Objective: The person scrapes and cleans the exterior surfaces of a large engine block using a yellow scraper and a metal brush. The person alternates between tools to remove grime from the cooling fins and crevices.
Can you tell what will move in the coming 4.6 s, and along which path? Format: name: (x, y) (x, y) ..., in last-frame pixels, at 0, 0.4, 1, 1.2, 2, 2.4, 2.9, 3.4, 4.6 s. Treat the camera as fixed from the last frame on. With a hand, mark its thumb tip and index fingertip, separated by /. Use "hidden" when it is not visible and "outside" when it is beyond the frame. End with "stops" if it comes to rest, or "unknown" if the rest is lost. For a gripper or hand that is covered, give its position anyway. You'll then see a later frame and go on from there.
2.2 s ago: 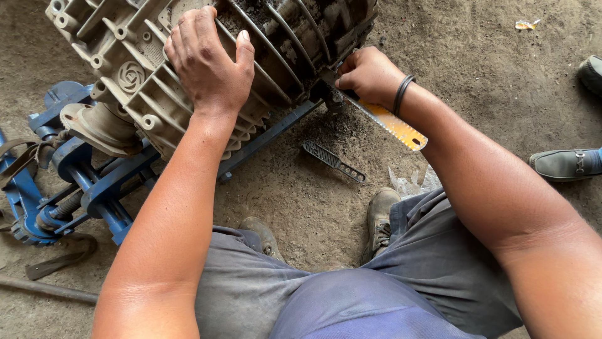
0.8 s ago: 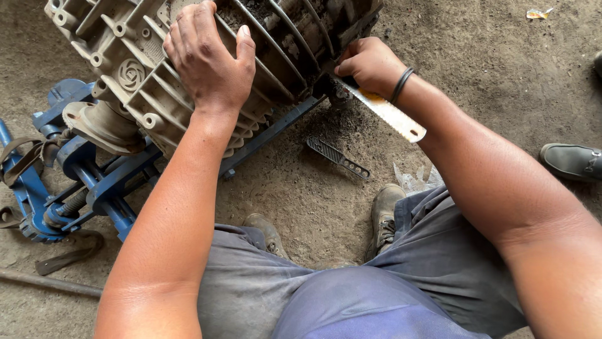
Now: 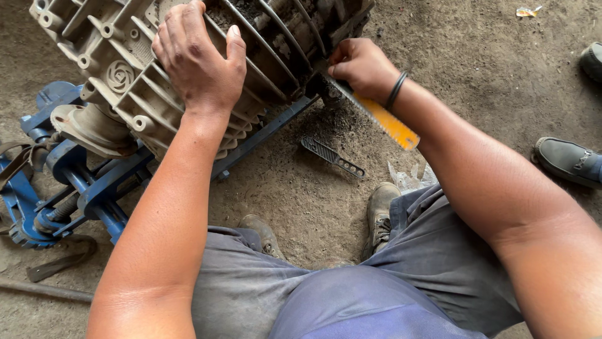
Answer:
yellow hacksaw blade scraper: (371, 107) (375, 108) (372, 110) (368, 111) (364, 105) (365, 105) (364, 109) (358, 110) (366, 110)
right hand: (332, 72)/(333, 66) (332, 75)/(335, 73) (330, 75)/(332, 71) (328, 70)/(330, 68) (324, 65)/(325, 62) (325, 65)/(328, 62) (326, 69)/(327, 65) (323, 64)/(326, 63) (328, 69)/(329, 68)

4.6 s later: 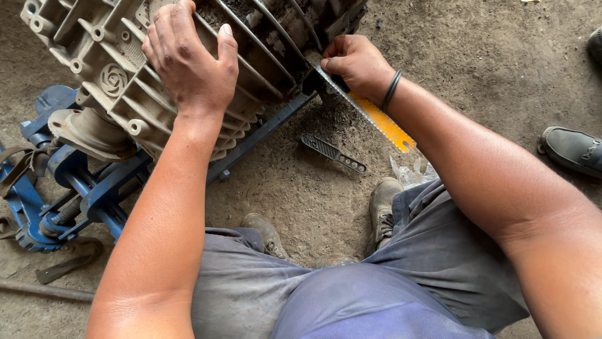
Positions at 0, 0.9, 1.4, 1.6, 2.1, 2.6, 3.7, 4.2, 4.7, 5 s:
yellow hacksaw blade scraper: (364, 105) (365, 101) (346, 112) (335, 118) (358, 145) (360, 137) (404, 65) (410, 106) (374, 90) (356, 82)
left hand: (219, 36)/(192, 6) (217, 37)/(191, 4) (216, 33)/(190, 5) (220, 30)/(189, 6) (222, 32)/(190, 7) (219, 36)/(190, 4) (218, 37)/(190, 8) (218, 39)/(189, 7) (213, 42)/(178, 7) (215, 42)/(182, 7)
right hand: (323, 63)/(324, 62) (322, 64)/(323, 66) (317, 59)/(320, 58) (316, 61)/(320, 64) (324, 60)/(328, 63) (320, 66)/(325, 67) outside/(386, 7) (381, 51)/(379, 46) (381, 81)/(367, 63) (378, 87)/(364, 67)

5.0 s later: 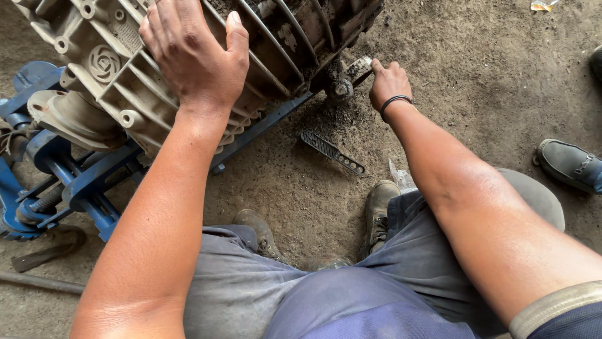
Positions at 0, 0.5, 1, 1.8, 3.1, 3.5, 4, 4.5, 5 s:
yellow hacksaw blade scraper: (363, 76) hidden hidden (366, 46) (346, 41) (345, 34) (344, 24) (338, 38) (360, 20)
right hand: (385, 84)/(373, 62) (366, 92)/(349, 72) (357, 106)/(358, 108) (392, 50)/(391, 51) (370, 48)/(365, 42) (370, 54)/(365, 53) (365, 43)/(362, 39) (361, 50)/(353, 47) (377, 28)/(371, 31)

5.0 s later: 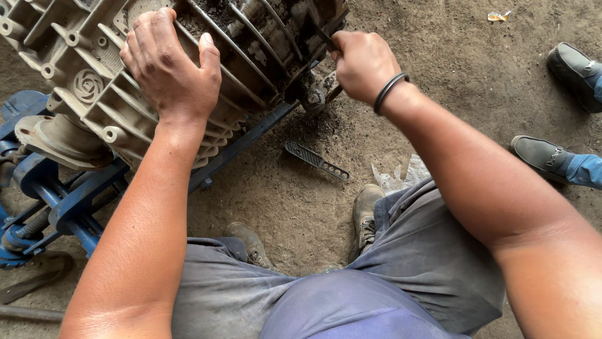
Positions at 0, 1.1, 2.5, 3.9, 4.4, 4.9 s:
yellow hacksaw blade scraper: (325, 39) (326, 38) (327, 30) (323, 43) (322, 41) (367, 94)
right hand: (341, 45)/(337, 47) (340, 41)/(341, 49) (340, 35)/(346, 44) (327, 53)/(337, 66) (328, 52)/(335, 70) (329, 55)/(321, 74)

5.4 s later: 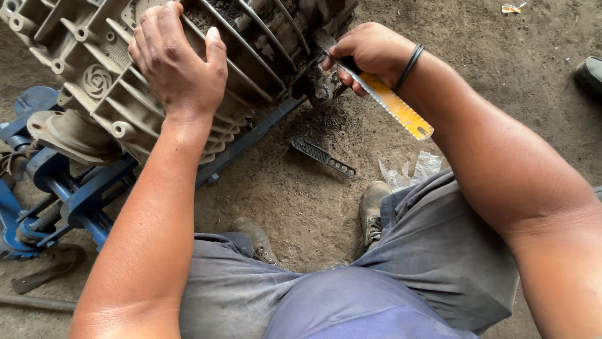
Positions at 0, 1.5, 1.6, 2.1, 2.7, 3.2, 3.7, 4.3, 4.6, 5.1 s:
yellow hacksaw blade scraper: (374, 88) (402, 72) (391, 90) (330, 31) (333, 49) (322, 39) (335, 49) (332, 41) (328, 50) (331, 52)
right hand: (332, 49)/(328, 67) (384, 12)/(382, 12) (371, 15)/(375, 6) (355, 59)/(346, 23) (338, 56)/(331, 30) (340, 50)/(330, 34) (343, 53)/(337, 39) (337, 50)/(331, 34) (331, 60)/(329, 38) (329, 58)/(330, 44)

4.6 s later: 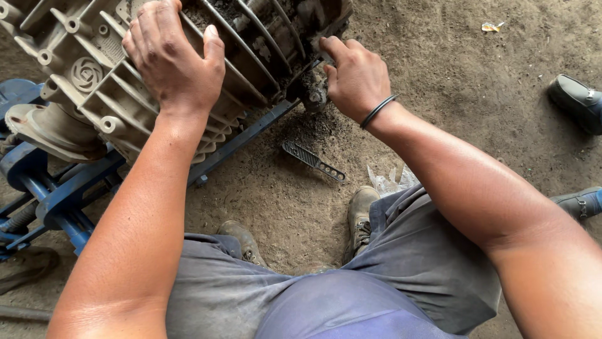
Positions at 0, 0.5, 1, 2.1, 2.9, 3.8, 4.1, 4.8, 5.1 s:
yellow hacksaw blade scraper: (325, 55) (327, 58) (333, 55) (329, 37) (349, 19) (340, 28) (336, 43) (336, 51) (338, 45)
right hand: (327, 65)/(326, 43) (326, 63)/(326, 49) (328, 55)/(331, 47) (330, 51)/(331, 43) (345, 31)/(342, 30) (339, 41)/(335, 29) (334, 50)/(332, 38) (334, 54)/(333, 48) (336, 49)/(336, 42)

